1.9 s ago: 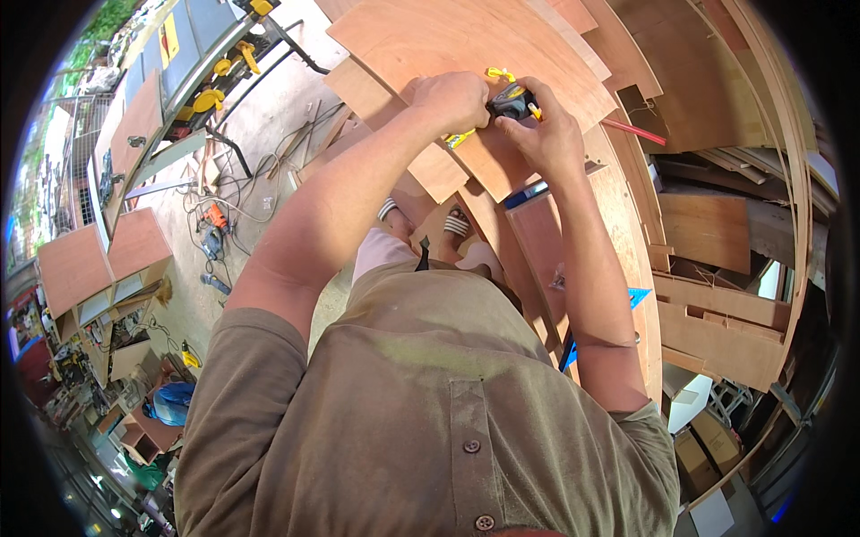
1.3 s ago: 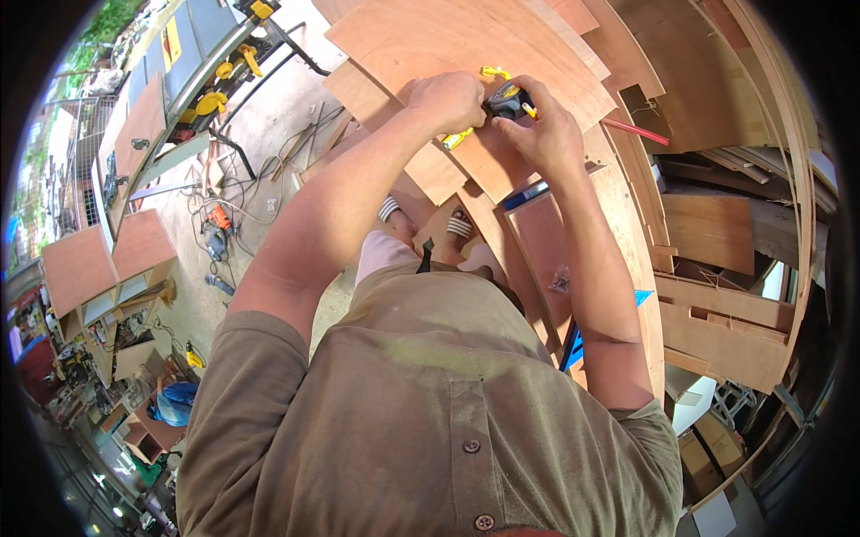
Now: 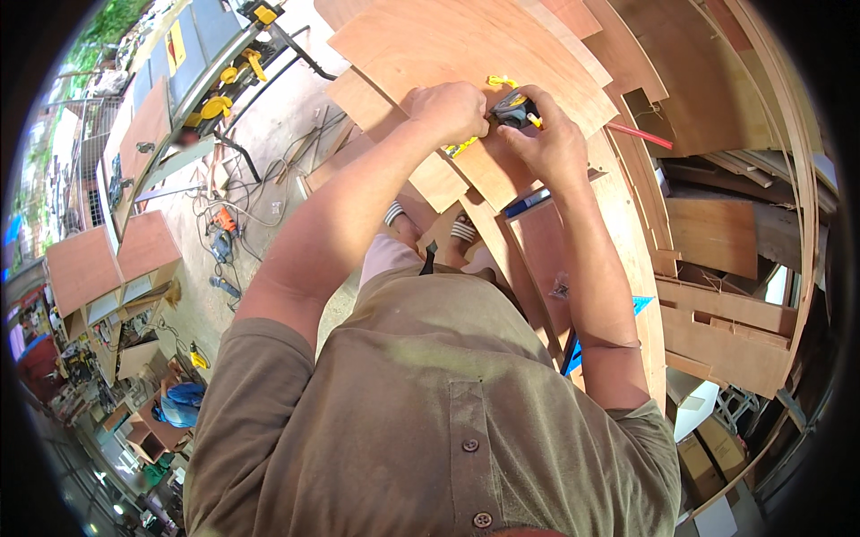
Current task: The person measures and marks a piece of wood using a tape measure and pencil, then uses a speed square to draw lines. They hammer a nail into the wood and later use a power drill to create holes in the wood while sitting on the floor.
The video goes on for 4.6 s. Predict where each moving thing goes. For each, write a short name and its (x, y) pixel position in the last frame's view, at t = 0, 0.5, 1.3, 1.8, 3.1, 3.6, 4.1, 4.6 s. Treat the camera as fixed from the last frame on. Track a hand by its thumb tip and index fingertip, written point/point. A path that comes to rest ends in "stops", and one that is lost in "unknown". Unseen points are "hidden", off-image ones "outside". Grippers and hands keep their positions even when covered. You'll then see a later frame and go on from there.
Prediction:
grey and yellow tape measure: (512, 110) (531, 95) (526, 123) stops
yellow pencil: (535, 121) (548, 98) (511, 182) (467, 185) (470, 186) (508, 182) (499, 177) (499, 176)
right hand: (507, 128)/(524, 90) (523, 104)/(545, 68) (487, 187)/(485, 169) (464, 203)/(467, 193) (459, 205)/(465, 191) (497, 180)/(496, 171) (487, 173)/(491, 170) (487, 173)/(489, 169)

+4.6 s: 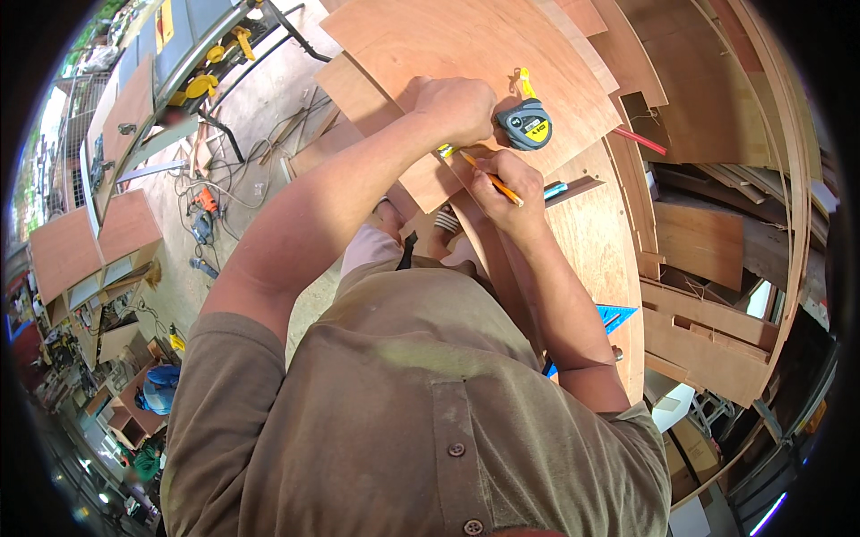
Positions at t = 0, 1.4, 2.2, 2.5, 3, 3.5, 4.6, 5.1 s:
yellow pencil: (492, 179) (489, 181) (488, 180) (490, 180) (489, 180) (489, 179) (590, 174) (526, 134)
right hand: (480, 175)/(482, 170) (476, 176)/(479, 170) (477, 176)/(479, 171) (477, 176)/(478, 171) (476, 176)/(478, 171) (476, 175)/(479, 170) (592, 155)/(578, 141) (508, 146)/(528, 96)

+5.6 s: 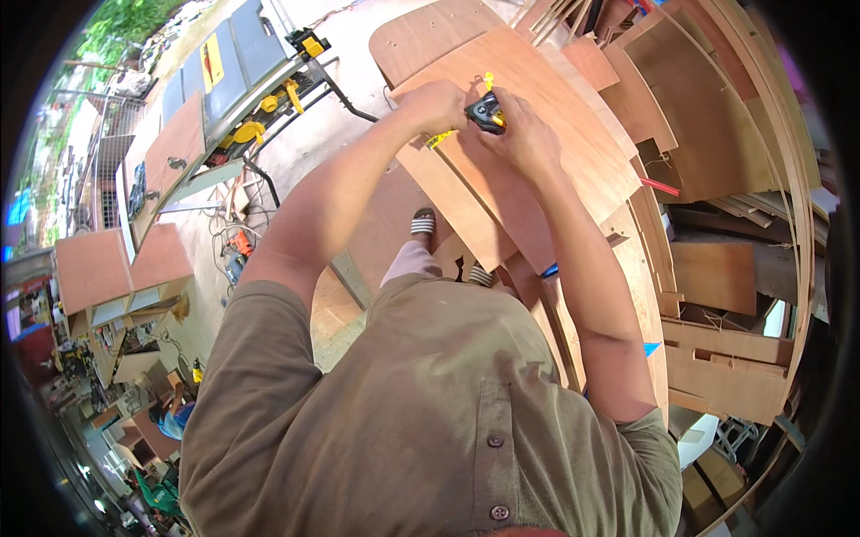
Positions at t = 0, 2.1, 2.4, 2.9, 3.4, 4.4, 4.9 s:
grey and yellow tape measure: (485, 113) (477, 108) (527, 192) (640, 411) (634, 419) stops
yellow pencil: (499, 121) (476, 119) (532, 206) (634, 425) (629, 431) (616, 401) (616, 362)
left hand: (458, 129)/(454, 122) (451, 116)/(443, 114) (500, 172)/(488, 167) (560, 298)/(562, 279) (536, 265)/(534, 255) (546, 276)/(548, 269) (584, 209)/(588, 192)
right hand: (484, 135)/(498, 91) (466, 129)/(491, 104) (512, 203)/(544, 198) (635, 407)/(650, 412) (629, 418)/(642, 419) (620, 386)/(612, 378) (604, 324)/(605, 313)

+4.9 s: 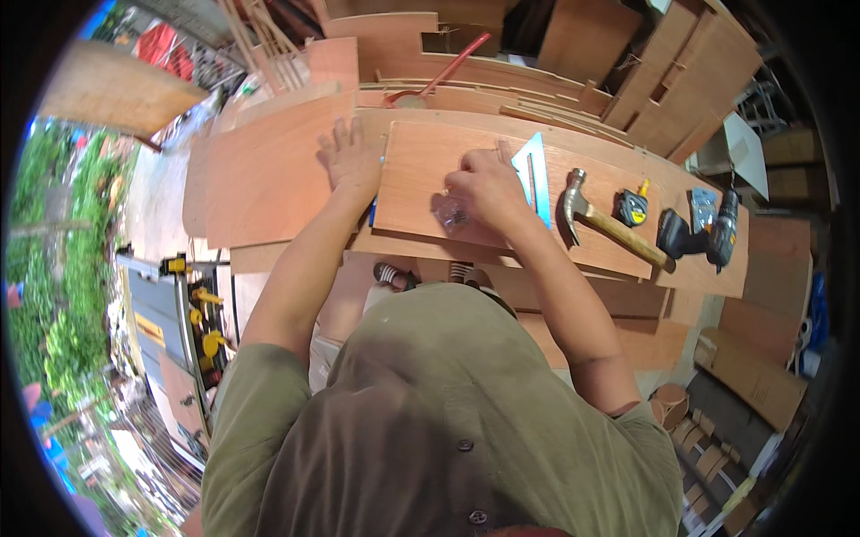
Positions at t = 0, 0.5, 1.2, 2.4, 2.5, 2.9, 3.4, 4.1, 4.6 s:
yellow pencil: (500, 199) (460, 179) stops
claw hammer: (609, 226) (609, 226) (610, 224) (294, 233) (294, 234) (300, 232) (295, 233) (205, 240) (174, 245)
left hand: (369, 151)/(362, 139) (363, 133)/(358, 132) (363, 300)/(374, 295) (242, 230)/(246, 225) stops
right hand: (464, 190)/(453, 183) (499, 193)/(499, 175) (609, 229)/(610, 208) (327, 238)/(338, 228) (327, 236)/(338, 236) (332, 236)/(342, 235) (327, 236)/(338, 233) (254, 242)/(249, 206) (230, 245)/(223, 220)

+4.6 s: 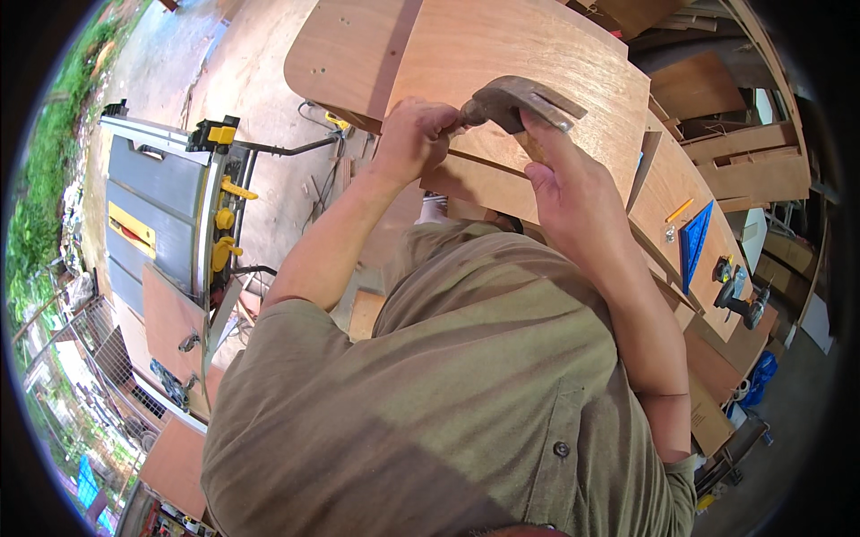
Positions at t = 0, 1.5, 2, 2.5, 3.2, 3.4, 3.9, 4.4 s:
claw hammer: (531, 132) (636, 240) (640, 243) (642, 243) (652, 242) (702, 252) (695, 256) (665, 234)
large dark nail: (453, 128) (590, 164) (590, 166) (588, 167) (589, 174) (590, 178) (589, 178) (615, 179)
left hand: (456, 128)/(460, 126) (575, 165)/(577, 169) (578, 166)/(578, 171) (581, 171)/(579, 173) (583, 175)/(583, 176) (582, 175)/(585, 178) (579, 175)/(579, 178) (573, 174)/(576, 178)
right hand: (533, 168)/(527, 121) (609, 255)/(627, 229) (609, 251)/(629, 226) (609, 250)/(630, 226) (616, 251)/(635, 226) (648, 264)/(675, 234) (640, 266)/(659, 238) (617, 252)/(633, 230)

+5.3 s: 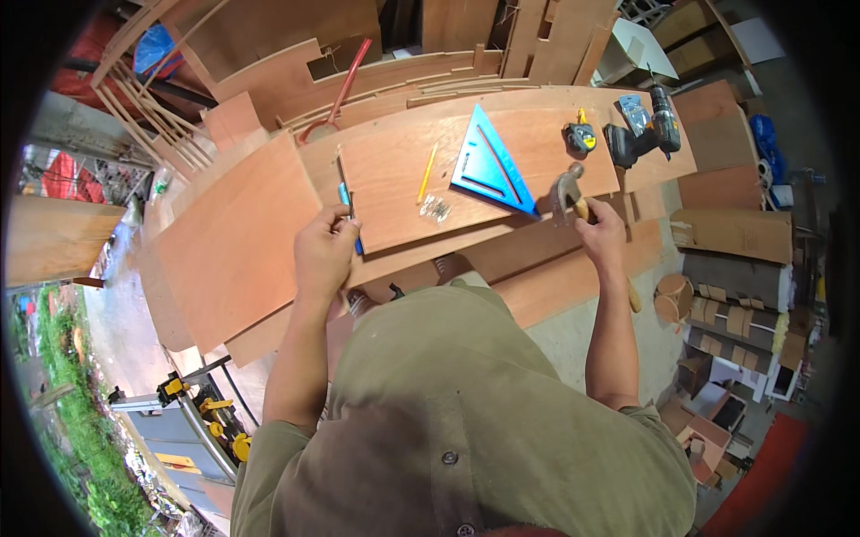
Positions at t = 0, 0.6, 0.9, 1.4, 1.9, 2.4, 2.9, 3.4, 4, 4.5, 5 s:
claw hammer: (579, 209) (554, 171) (554, 171) (554, 171) (554, 171) hidden hidden hidden hidden hidden hidden
rectangular plywood panel: (242, 242) (242, 242) (242, 242) (246, 235) (259, 218) (230, 213) (196, 357) (273, 380) (305, 345) (410, 359) (420, 381)
large dark nail: (351, 205) (390, 192) (390, 192) (390, 192) hidden hidden hidden hidden hidden hidden hidden
left hand: (354, 221)/(351, 215) (380, 215)/(359, 195) (272, 327)/(251, 349) (206, 342)/(213, 361) (220, 307)/(225, 301) (184, 339)/(176, 329) (290, 495)/(260, 483) (471, 471)/(465, 464) (565, 397)/(566, 395) (536, 469)/(535, 467) (536, 467)/(535, 464)
right hand: (581, 220)/(582, 201) (592, 176)/(596, 178) (642, 166)/(642, 181) (472, 244)/(461, 233) (328, 206)/(334, 218) (315, 170)/(305, 190) (201, 234)/(212, 248) (236, 345)/(234, 353) (294, 389)/(290, 377) (463, 413)/(446, 395) (455, 427)/(440, 413)

